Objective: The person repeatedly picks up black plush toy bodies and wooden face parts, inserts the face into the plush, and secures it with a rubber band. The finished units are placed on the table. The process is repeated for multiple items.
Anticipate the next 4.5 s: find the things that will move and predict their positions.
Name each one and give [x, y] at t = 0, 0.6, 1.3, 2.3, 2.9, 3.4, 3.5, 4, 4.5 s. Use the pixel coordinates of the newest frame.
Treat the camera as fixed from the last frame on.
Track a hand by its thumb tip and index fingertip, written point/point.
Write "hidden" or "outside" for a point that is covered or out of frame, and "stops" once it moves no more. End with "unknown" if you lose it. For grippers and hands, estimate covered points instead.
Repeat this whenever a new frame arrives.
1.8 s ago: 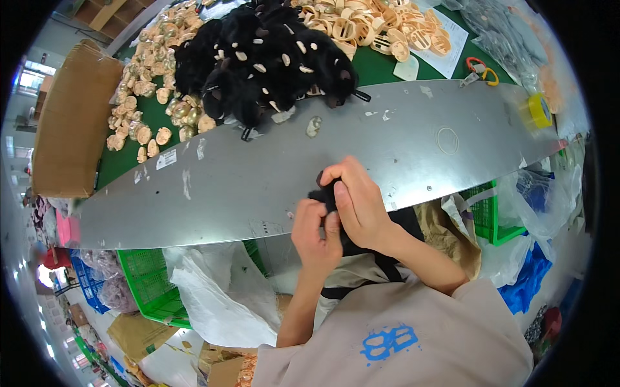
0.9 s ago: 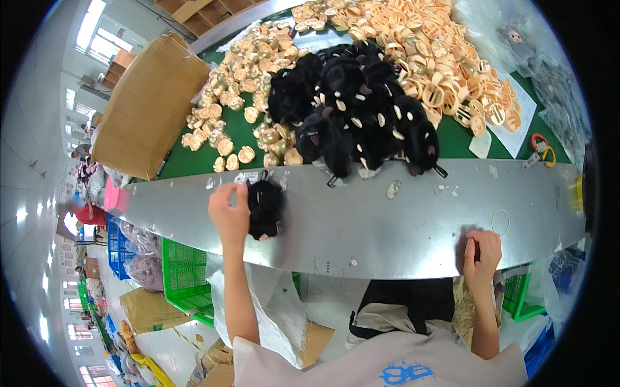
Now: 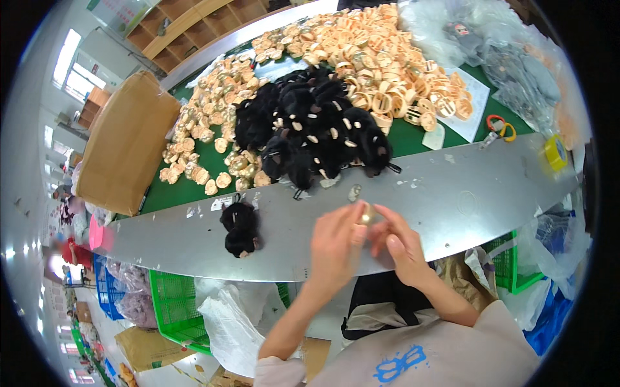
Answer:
black plush toy with brown horns: [276, 160] [270, 148] [358, 268] [352, 283] [341, 290] [340, 291] [339, 290] [347, 290] [348, 289]
gold and peach doll face part: [366, 215] [441, 250] [400, 259] [396, 275] [391, 283] [396, 271] [412, 273] [390, 281] [390, 282]
left hand: [364, 226]/[362, 207] [274, 152]/[263, 150] [343, 258]/[339, 255] [342, 288]/[340, 264] [344, 287]/[341, 264] [339, 283]/[342, 264] [335, 286]/[341, 266] [337, 283]/[350, 270] [365, 290]/[353, 273]
right hand: [389, 237]/[380, 213] [446, 233]/[435, 240] [379, 265]/[389, 261] [374, 273]/[383, 274] [367, 285]/[379, 281] [383, 269]/[389, 261] [401, 272]/[408, 257] [378, 281]/[373, 266] [374, 282]/[373, 266]

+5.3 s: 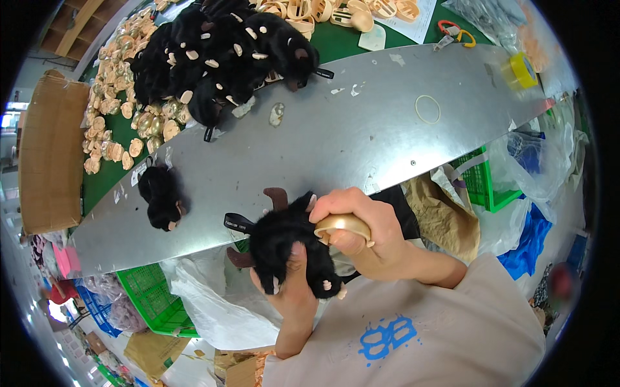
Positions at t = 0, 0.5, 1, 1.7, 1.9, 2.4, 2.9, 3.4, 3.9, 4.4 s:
black plush toy with brown horns: [291, 244] [295, 239] [301, 232] [304, 229] [305, 230] [303, 237] [302, 231] [319, 227] [330, 235] [334, 243]
gold and peach doll face part: [343, 230] [346, 215] [346, 211] [355, 202] [355, 201] [354, 212] [334, 216] [353, 212] [361, 205] [332, 199]
left hand: [296, 242]/[282, 222] [304, 231]/[288, 218] [300, 224]/[291, 216] [296, 218]/[295, 200] [296, 221]/[297, 202] [301, 232]/[292, 217] [302, 232]/[294, 221] [321, 235]/[311, 224] [304, 235]/[319, 208] [324, 249]/[332, 221]
right hand: [325, 239]/[317, 216] [332, 219]/[323, 199] [328, 219]/[325, 196] [340, 206]/[331, 187] [353, 198]/[329, 188] [337, 217]/[329, 191] [310, 218]/[321, 185] [331, 228]/[335, 190] [342, 226]/[337, 196] [313, 216]/[309, 190]

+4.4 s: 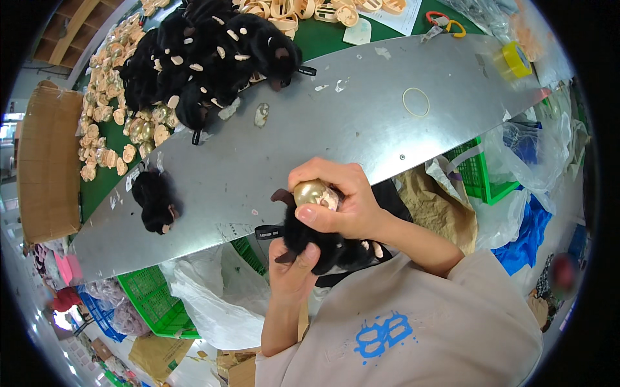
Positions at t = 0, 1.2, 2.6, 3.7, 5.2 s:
black plush toy with brown horns: [320, 242] [291, 228] [303, 216] [306, 226] [282, 241]
gold and peach doll face part: [316, 197] [324, 226] [331, 205] [332, 220] [300, 250]
left hand: [310, 248]/[319, 219] [295, 237]/[288, 220] [302, 226]/[301, 209] [317, 233]/[299, 218] [273, 269]/[275, 238]
right hand: [297, 215]/[293, 189] [309, 242]/[311, 204] [322, 211]/[317, 184] [338, 223]/[323, 184] [309, 268]/[293, 196]

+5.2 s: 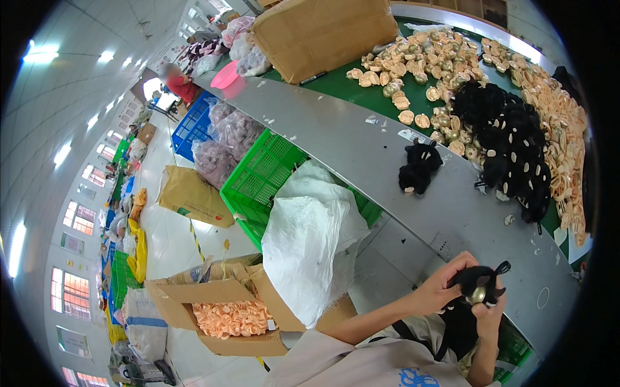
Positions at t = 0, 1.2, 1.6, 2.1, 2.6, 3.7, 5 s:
black plush toy with brown horns: [476, 283] [481, 300] [474, 303] [475, 308] [470, 309] [457, 325] [483, 340]
gold and peach doll face part: [477, 295] [480, 308] hidden hidden hidden hidden [474, 344]
left hand: [472, 288]/[477, 277] [472, 292]/[486, 281] [475, 292]/[475, 286] [475, 303]/[473, 294] [468, 307]/[472, 296] [459, 321]/[461, 309] [477, 341]/[488, 320]
right hand: [479, 306]/[484, 270] [478, 310]/[489, 290] [461, 316]/[482, 300] [465, 319]/[488, 296] [467, 321]/[477, 319] [447, 339]/[465, 327] [470, 355]/[483, 334]

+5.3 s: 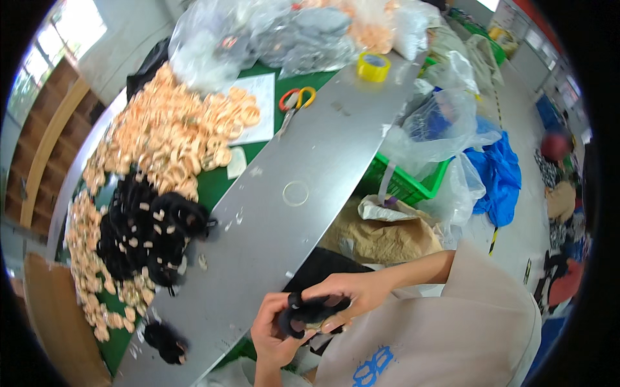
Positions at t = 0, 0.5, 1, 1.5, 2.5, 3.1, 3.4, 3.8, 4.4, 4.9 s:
black plush toy with brown horns: [312, 314] [289, 297] [285, 294] [281, 302] [307, 319] [298, 316] [306, 319] [303, 312] [311, 341] [309, 344]
gold and peach doll face part: [315, 326] [291, 307] [289, 301] [281, 312] hidden [302, 324] [311, 326] [312, 313] hidden hidden
left hand: [315, 326]/[293, 302] [280, 307]/[264, 287] [280, 306]/[264, 287] [272, 312]/[246, 294] [309, 329]/[288, 309] [294, 337]/[286, 308] [301, 340]/[298, 310] [304, 318]/[296, 312] [311, 345]/[292, 339] [305, 337]/[291, 340]
right hand: [326, 330]/[295, 314] [313, 316]/[287, 299] [309, 313]/[285, 296] [302, 324]/[286, 306] [322, 334]/[310, 317] [309, 325]/[302, 309] [320, 324]/[310, 314] [326, 321]/[302, 315] [337, 357]/[330, 333] [328, 365]/[328, 339]

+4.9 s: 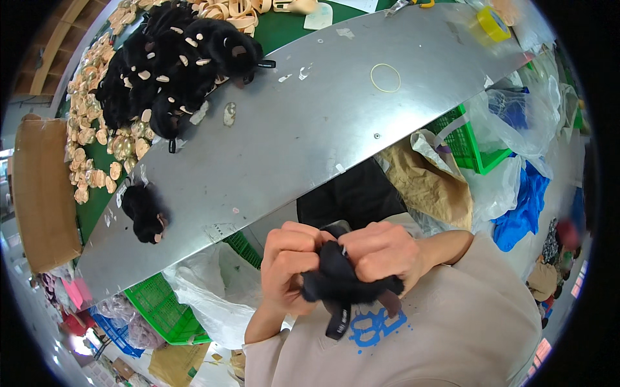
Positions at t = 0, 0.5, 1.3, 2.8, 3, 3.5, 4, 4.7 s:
black plush toy with brown horns: [342, 276] [317, 255] [306, 213] [279, 227] [273, 234] [269, 234] [301, 228] [309, 193]
left hand: [338, 263]/[319, 261] [319, 261]/[291, 251] [309, 218]/[293, 225] [289, 225]/[255, 212] [286, 229]/[245, 218] [284, 225]/[233, 217] [290, 222]/[270, 218] [304, 224]/[295, 212]
right hand: [358, 316]/[367, 277] [326, 271]/[329, 253] [305, 217]/[310, 204] [287, 236]/[287, 198] [285, 239]/[283, 205] [303, 239]/[292, 224] [311, 220]/[304, 202] [307, 190]/[301, 157]

